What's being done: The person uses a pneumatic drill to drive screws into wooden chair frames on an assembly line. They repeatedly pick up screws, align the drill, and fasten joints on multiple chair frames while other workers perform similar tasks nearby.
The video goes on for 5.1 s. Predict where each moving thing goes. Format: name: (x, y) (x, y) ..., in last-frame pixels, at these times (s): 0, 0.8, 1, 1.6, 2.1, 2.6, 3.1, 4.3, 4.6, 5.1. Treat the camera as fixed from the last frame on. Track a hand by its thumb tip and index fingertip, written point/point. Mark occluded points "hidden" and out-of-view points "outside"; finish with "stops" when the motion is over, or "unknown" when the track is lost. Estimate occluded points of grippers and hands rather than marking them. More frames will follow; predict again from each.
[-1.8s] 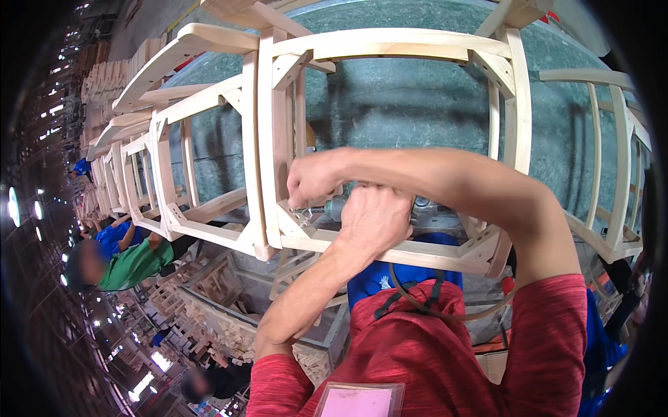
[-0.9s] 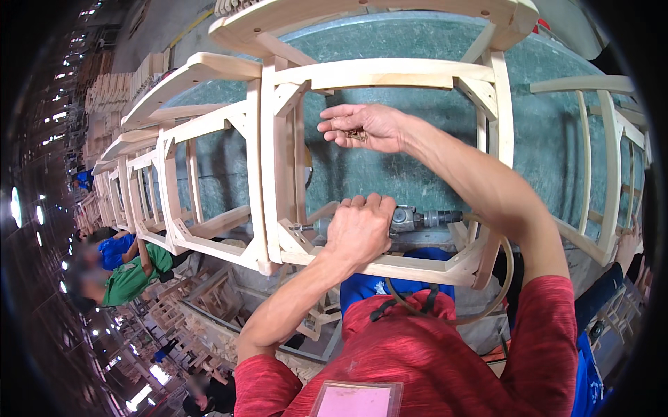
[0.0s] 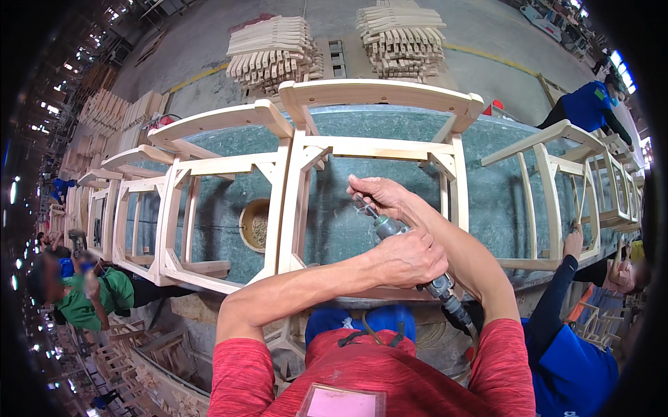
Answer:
gray pneumatic drill with air hose: (413, 257) (394, 226) (375, 209) (376, 189) (369, 187) (368, 210) (338, 249) (330, 222) (330, 219) (334, 213)
handful of brass screws: hidden hidden hidden (374, 126) (402, 126) (393, 167) (339, 187) (349, 180) (357, 181) (395, 215)
left hand: (426, 269)/(428, 258) (394, 236)/(408, 223) (388, 218)/(399, 206) (383, 195)/(388, 184) (371, 195)/(379, 184) (366, 216)/(378, 205) (345, 263)/(351, 260) (336, 236)/(339, 232) (336, 232)/(340, 229) (334, 228)/(351, 223)
right hand: (349, 177)/(351, 191) (331, 183)/(338, 183) (326, 174)/(328, 174) (355, 109)/(355, 115) (400, 102)/(394, 101) (373, 149)/(372, 156) (326, 161)/(325, 170) (348, 163)/(342, 161) (353, 163)/(348, 162) (396, 190)/(388, 197)

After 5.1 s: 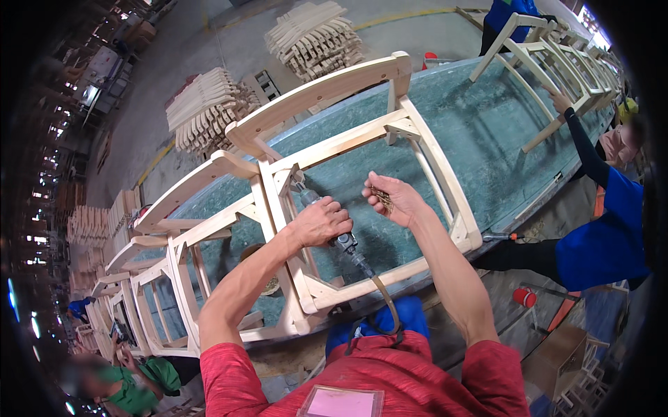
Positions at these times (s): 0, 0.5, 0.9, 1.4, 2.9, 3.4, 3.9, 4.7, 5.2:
gray pneumatic drill with air hose: (328, 222) (231, 318) (219, 358) (188, 322) (234, 313) (239, 310) (235, 306) (175, 333) (183, 289)
handful of brass screws: (382, 197) (341, 258) (285, 300) (270, 310) hidden hidden hidden (268, 316) (299, 293)
left hand: (334, 236)/(347, 224) (235, 303)/(217, 295) (211, 360)/(199, 346) (178, 320)/(175, 306) (229, 305)/(231, 301) (234, 299)/(238, 297) (225, 297)/(230, 292) (176, 336)/(167, 317) (177, 281)/(180, 271)
right hand: (372, 175)/(368, 184) (322, 240)/(322, 247) (270, 271)/(273, 282) (257, 288)/(253, 288) (326, 240)/(320, 248) (325, 239)/(318, 248) (321, 247)/(316, 249) (262, 288)/(260, 290) (307, 281)/(296, 269)

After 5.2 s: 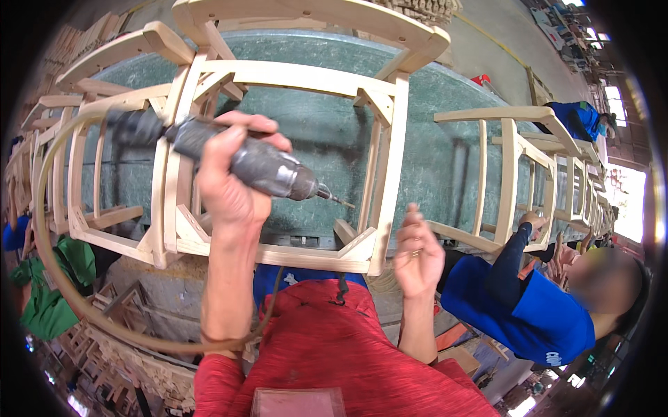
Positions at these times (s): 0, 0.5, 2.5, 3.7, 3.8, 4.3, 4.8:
gray pneumatic drill with air hose: (235, 154) (304, 158) (271, 125) (292, 116) (291, 117) (298, 116) (284, 116)
handful of brass screws: (396, 230) (426, 216) (409, 205) (434, 147) (426, 147) (430, 154) (443, 161)
left hand: (233, 133)/(246, 116) (312, 135)/(319, 137) (271, 106)/(281, 90) (281, 95)/(288, 95) (283, 95)/(290, 95) (292, 95)/(300, 95) (285, 94)/(285, 91)
right hand: (428, 225)/(416, 204) (445, 193)/(441, 183) (424, 176)/(413, 166) (447, 126)/(440, 117) (441, 128)/(435, 118) (454, 137)/(447, 131) (456, 131)/(448, 122)

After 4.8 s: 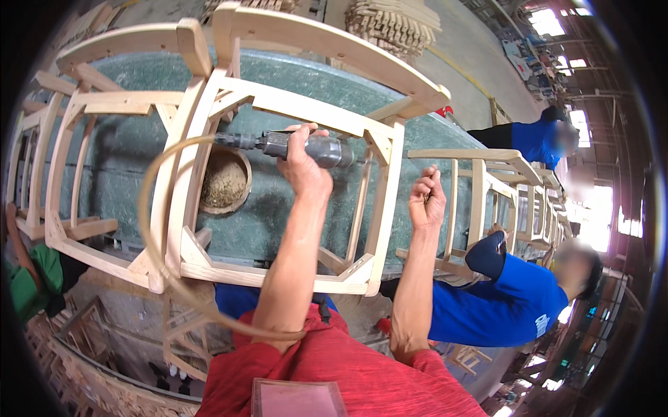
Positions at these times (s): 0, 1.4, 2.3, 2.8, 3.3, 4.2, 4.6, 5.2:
gray pneumatic drill with air hose: (300, 148) (347, 231) (357, 210) (304, 253) (239, 230) (231, 184) (236, 180) (314, 257)
handful of brass screws: (427, 197) hidden hidden hidden hidden (277, 143) (306, 166) hidden
left hand: (304, 127)/(302, 124) (345, 245)/(350, 240) (355, 223)/(362, 220) (305, 275)/(311, 271) (248, 254)/(248, 250) (235, 201)/(240, 199) (237, 192)/(245, 191) (316, 261)/(336, 248)
right hand: (440, 172)/(433, 164) (370, 152)/(370, 159) (418, 176)/(412, 167) (355, 150)/(349, 155) (245, 125)/(243, 140) (278, 121)/(269, 122) (310, 144)/(301, 143) (297, 134)/(291, 141)

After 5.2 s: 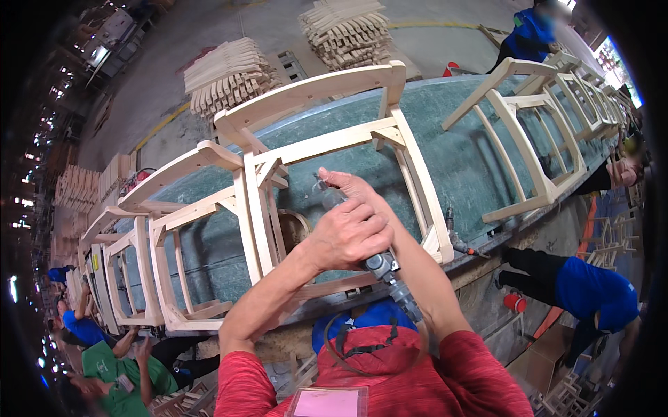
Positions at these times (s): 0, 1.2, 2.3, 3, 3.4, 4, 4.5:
gray pneumatic drill with air hose: (367, 248) (328, 172) (320, 177) (242, 248) (241, 255) (240, 201) (258, 173)
handful of brass screws: hidden hidden hidden (336, 225) (326, 228) (319, 210) (366, 214)
left hand: (373, 251)/(380, 233) (341, 179)/(338, 160) (330, 186)/(329, 170) (233, 248)/(225, 217) (234, 257)/(226, 226) (235, 203)/(232, 177) (261, 153)/(270, 157)
right hand: (321, 172)/(320, 178) (280, 177)/(276, 182) (345, 167)/(337, 166) (336, 197)/(326, 200) (324, 202)/(314, 203) (316, 187)/(308, 188) (368, 194)/(358, 195)

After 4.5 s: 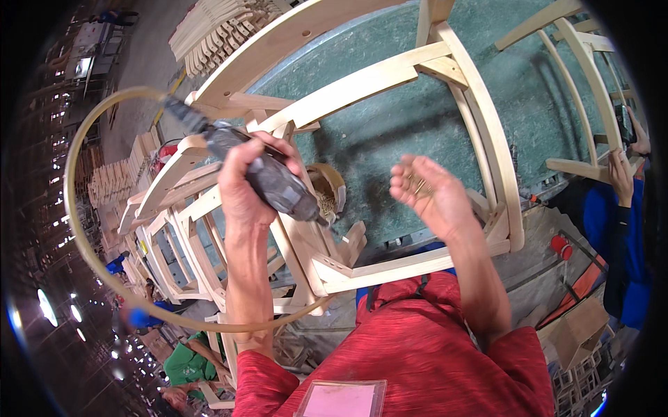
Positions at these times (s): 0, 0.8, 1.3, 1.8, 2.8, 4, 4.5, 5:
gray pneumatic drill with air hose: (257, 169) (309, 200) (350, 191) (373, 193) (479, 309) (442, 225) (441, 231) (456, 214)
handful of brass screws: (419, 187) (401, 126) hidden hidden hidden hidden hidden hidden
left hand: (252, 142)/(269, 138) (323, 177)/(326, 183) (357, 173)/(360, 177) (394, 211)/(369, 197) (485, 321)/(488, 312) (452, 222)/(448, 211) (450, 233)/(446, 219) (461, 220)/(457, 203)
right hand: (420, 159)/(406, 158) (401, 100)/(387, 97) (433, 84)/(417, 82) (495, 101)/(483, 96) (357, 285)/(379, 283) (371, 203)/(371, 213) (366, 166)/(370, 170) (368, 156)/(377, 156)

